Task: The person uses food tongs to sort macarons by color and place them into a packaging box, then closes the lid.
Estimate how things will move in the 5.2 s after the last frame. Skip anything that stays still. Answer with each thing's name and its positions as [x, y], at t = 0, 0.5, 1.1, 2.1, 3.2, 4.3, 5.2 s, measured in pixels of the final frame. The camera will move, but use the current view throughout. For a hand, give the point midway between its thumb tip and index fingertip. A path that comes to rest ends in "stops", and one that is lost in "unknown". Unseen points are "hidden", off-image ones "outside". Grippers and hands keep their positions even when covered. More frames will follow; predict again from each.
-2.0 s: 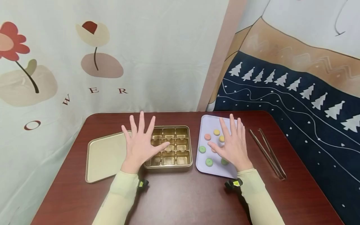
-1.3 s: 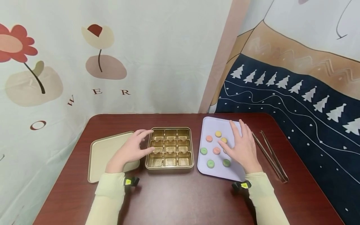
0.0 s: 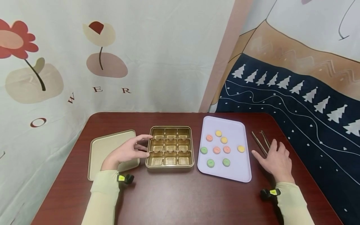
metal food tongs: [268, 151] [268, 151] [265, 149] [264, 149] [264, 147] [259, 154] [259, 155]
right hand: [260, 146] [260, 148] [260, 151] [261, 152] [262, 149] [257, 155] [256, 157]

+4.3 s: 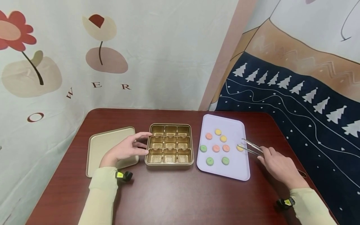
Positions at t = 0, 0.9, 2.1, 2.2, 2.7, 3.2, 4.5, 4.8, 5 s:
metal food tongs: [261, 153] [260, 154] [261, 154] [261, 153] [258, 148] [241, 141] [179, 151] stops
yellow macaron: [240, 148] [240, 148] [240, 147] [240, 147] [238, 140] [220, 133] [156, 155] [155, 158] [155, 158]
right hand: [256, 154] [255, 156] [256, 157] [255, 157] [253, 151] [234, 143] [173, 150] stops

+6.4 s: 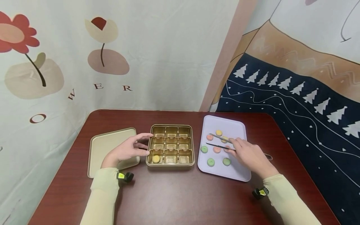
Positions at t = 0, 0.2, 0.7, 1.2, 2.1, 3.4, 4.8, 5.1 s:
metal food tongs: [229, 144] [236, 146] [242, 147] [244, 146] [242, 146] [243, 145] [217, 135] [201, 136]
yellow macaron: [224, 140] [224, 140] [224, 140] [224, 140] [224, 140] [225, 137] [196, 129] [181, 133]
right hand: [224, 147] [231, 148] [237, 150] [239, 148] [237, 149] [237, 147] [210, 138] [195, 138]

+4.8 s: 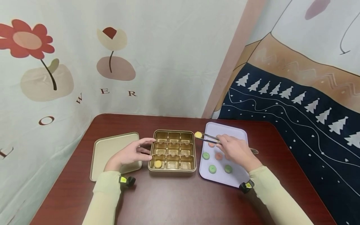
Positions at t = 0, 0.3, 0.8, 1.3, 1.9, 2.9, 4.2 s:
metal food tongs: [218, 141] [203, 141] [183, 145] [181, 148] [185, 145] [232, 146] [239, 146]
yellow macaron: [198, 134] [183, 138] [162, 144] [160, 151] stops
right hand: [212, 144] [197, 143] [178, 146] [177, 147] [180, 145] [224, 147] [233, 148]

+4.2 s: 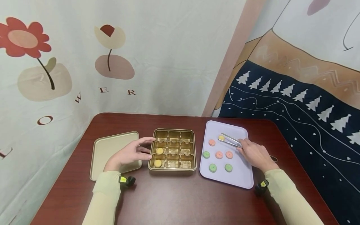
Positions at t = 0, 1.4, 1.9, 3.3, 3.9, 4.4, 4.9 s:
metal food tongs: [240, 145] [239, 147] [239, 142] [195, 134] [183, 134] [183, 134] [193, 131]
yellow macaron: [221, 137] [221, 138] [221, 133] [175, 131] [163, 139] stops
right hand: [234, 146] [233, 148] [233, 143] [189, 136] [178, 135] [178, 135] [188, 132]

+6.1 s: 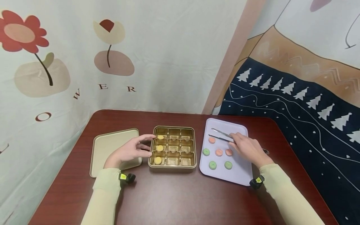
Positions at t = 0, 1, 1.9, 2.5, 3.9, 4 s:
metal food tongs: [231, 139] [230, 146] [231, 145] [232, 133] [194, 156] [194, 156]
pink macaron: [212, 140] [212, 140] [212, 138] [212, 127] [172, 157] [172, 157]
right hand: [224, 141] [225, 148] [225, 146] [225, 136] [189, 157] [189, 157]

